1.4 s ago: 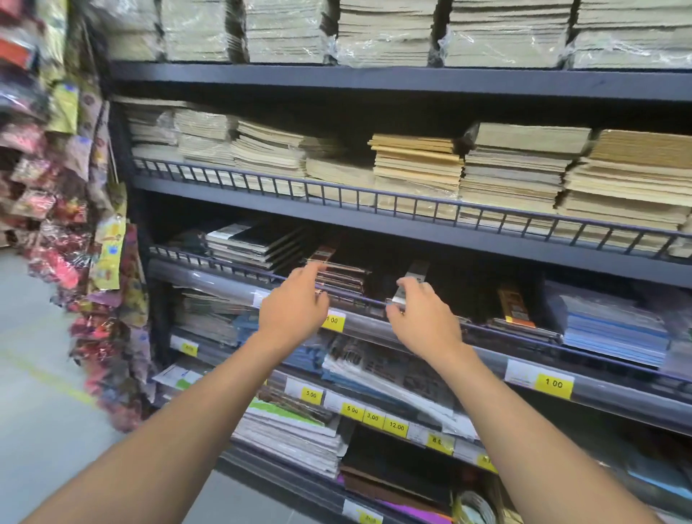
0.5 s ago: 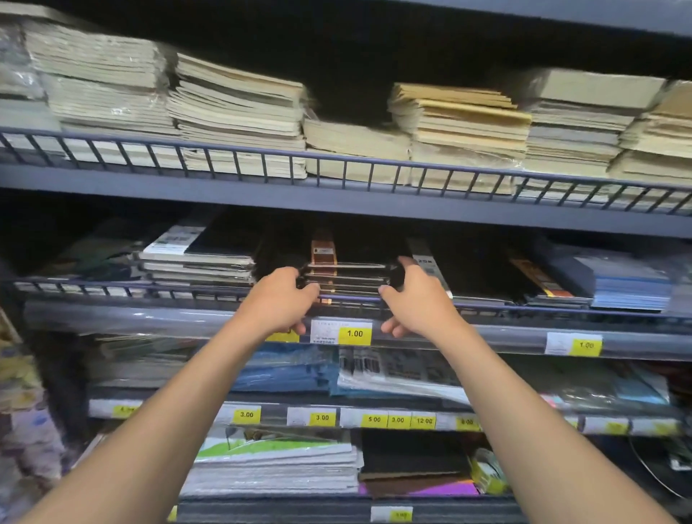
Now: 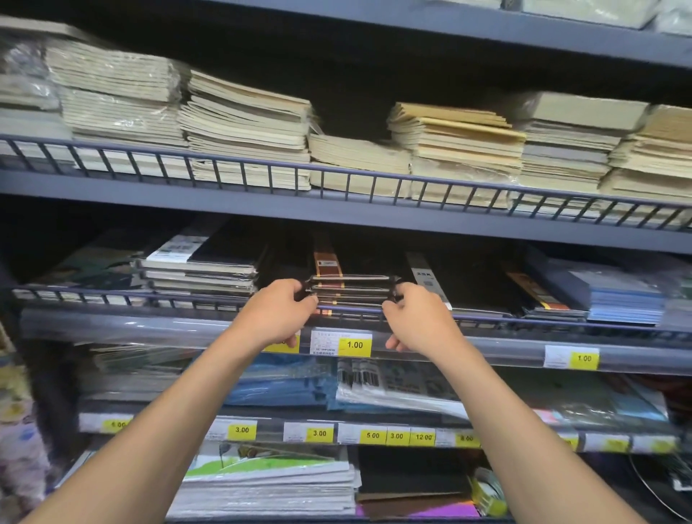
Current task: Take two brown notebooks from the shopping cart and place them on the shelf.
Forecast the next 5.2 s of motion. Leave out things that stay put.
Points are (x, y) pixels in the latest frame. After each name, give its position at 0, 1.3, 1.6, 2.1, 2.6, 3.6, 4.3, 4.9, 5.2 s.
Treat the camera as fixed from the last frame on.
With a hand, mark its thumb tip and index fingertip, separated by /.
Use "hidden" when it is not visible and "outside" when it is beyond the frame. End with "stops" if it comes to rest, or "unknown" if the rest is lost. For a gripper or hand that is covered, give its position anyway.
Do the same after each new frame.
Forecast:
left hand: (314, 294)/(309, 303) (307, 288)/(297, 261) (309, 287)/(304, 262) (303, 283)/(298, 284) (305, 290)/(299, 285) (162, 267)/(145, 248) (161, 277)/(154, 264) (161, 268)/(143, 250) (160, 270)/(147, 255)
right hand: (387, 301)/(389, 291) (372, 291)/(387, 264) (375, 295)/(386, 272) (371, 295)/(387, 262) (373, 296)/(384, 266) (239, 276)/(258, 246) (241, 286)/(260, 246) (239, 283)/(263, 242) (238, 273)/(262, 241)

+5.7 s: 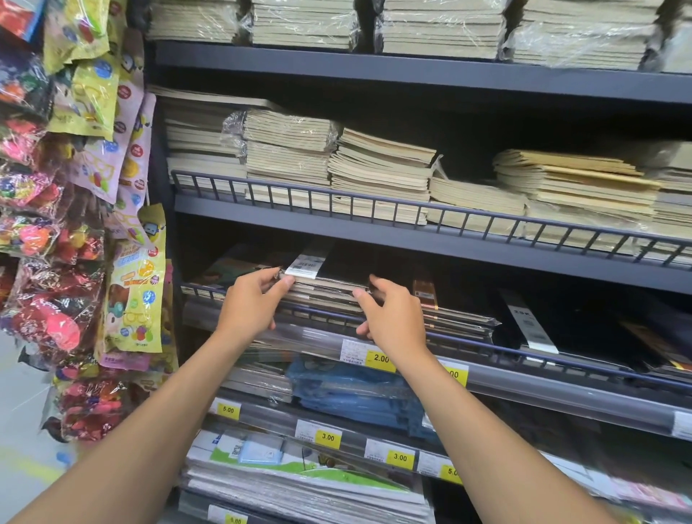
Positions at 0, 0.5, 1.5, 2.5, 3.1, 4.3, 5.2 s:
stack of black notebooks with white bands: (330, 281) (326, 280) (316, 282) stops
left hand: (289, 274)/(287, 273) (305, 297)/(290, 294) (380, 312)/(386, 288) (421, 315)/(411, 298) (418, 314)/(407, 299) (532, 346)/(536, 331) (588, 351)/(596, 330)
right hand: (359, 285)/(375, 269) (346, 305)/(372, 285) (466, 326)/(487, 296) (462, 324)/(478, 292) (462, 321)/(478, 290) (592, 355)/(586, 342) (691, 369)/(685, 351)

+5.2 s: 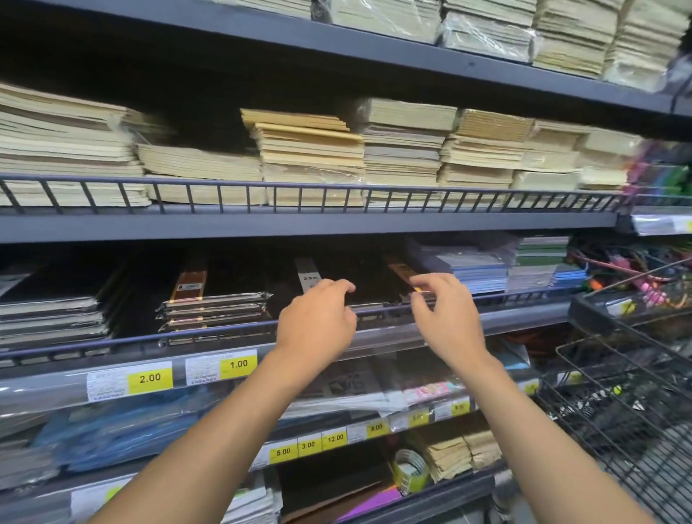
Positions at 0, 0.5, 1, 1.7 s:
left hand: (348, 301)/(355, 279) (409, 293)/(395, 281) (405, 295)/(393, 290) (400, 294)/(391, 284)
right hand: (419, 292)/(416, 278) (433, 297)/(431, 282) (429, 304)/(431, 282) (425, 313)/(432, 280)

